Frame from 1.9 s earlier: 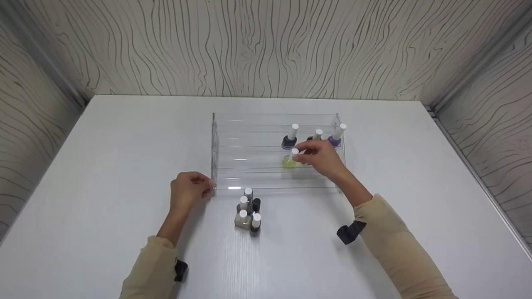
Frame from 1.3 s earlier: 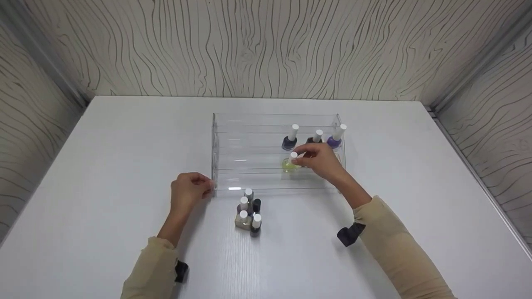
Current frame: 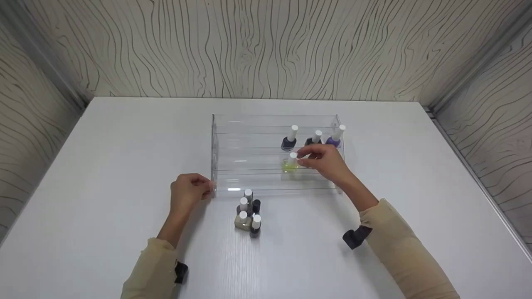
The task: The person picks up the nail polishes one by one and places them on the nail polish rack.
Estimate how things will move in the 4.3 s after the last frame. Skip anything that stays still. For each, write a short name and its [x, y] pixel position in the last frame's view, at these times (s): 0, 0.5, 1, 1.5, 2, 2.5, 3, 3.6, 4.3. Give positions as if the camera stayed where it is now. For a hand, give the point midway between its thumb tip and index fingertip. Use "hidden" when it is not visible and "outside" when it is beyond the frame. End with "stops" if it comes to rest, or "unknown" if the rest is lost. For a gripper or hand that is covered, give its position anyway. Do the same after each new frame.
right hand: [304, 166] [307, 170] [306, 172] [307, 173] [308, 176] [300, 186] [287, 198] [269, 209] [266, 212]

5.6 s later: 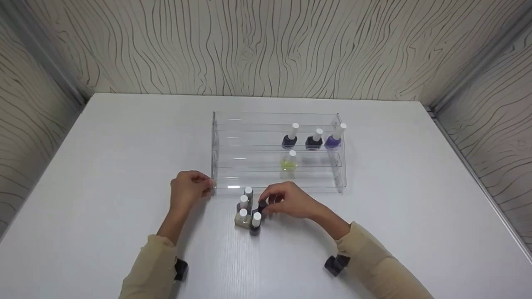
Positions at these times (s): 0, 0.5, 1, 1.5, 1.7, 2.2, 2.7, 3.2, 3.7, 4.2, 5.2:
blue nail polish with black cap: [261, 207] [265, 203] [282, 190] [299, 177] [304, 173] [313, 163] [317, 157] [317, 158] stops
right hand: [268, 214] [274, 206] [292, 192] [309, 180] [314, 176] [323, 166] [327, 159] [327, 161] [325, 164] [325, 165] [335, 168]

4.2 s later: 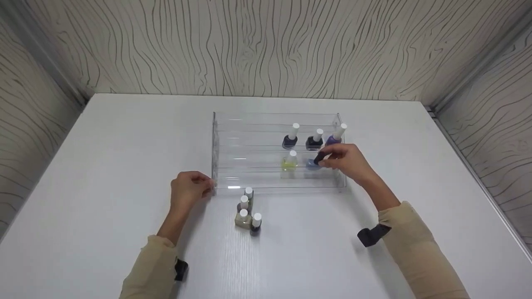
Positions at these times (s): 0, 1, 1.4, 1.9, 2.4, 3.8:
right hand: [325, 165] [336, 168] [335, 174] [324, 182] [311, 188] [277, 211]

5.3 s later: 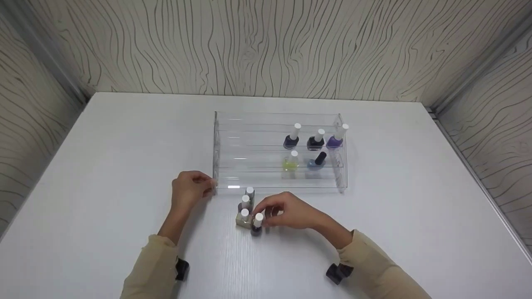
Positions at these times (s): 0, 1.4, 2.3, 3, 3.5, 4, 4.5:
dark brown nail polish with white cap: [257, 225] [259, 225] [273, 212] [302, 190] [318, 180] [332, 167] [337, 160]
right hand: [266, 227] [266, 230] [280, 216] [311, 194] [328, 183] [342, 171] [347, 163]

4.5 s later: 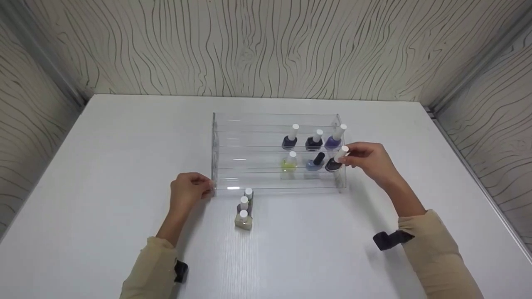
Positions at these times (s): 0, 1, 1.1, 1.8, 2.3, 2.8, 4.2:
right hand: [346, 163] [347, 159] [346, 160] [345, 163] [346, 162] [350, 167] [312, 191]

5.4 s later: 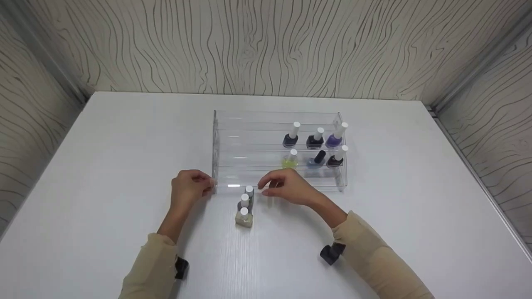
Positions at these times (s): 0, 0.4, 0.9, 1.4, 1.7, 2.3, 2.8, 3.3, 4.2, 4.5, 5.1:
olive green nail polish with white cap: [250, 196] [250, 196] [250, 197] [253, 199] [254, 200] [256, 201] [258, 199] [272, 182] [292, 174] [291, 176] [291, 179]
right hand: [267, 197] [260, 196] [259, 198] [259, 201] [261, 202] [263, 204] [266, 201] [280, 185] [301, 176] [300, 178] [300, 182]

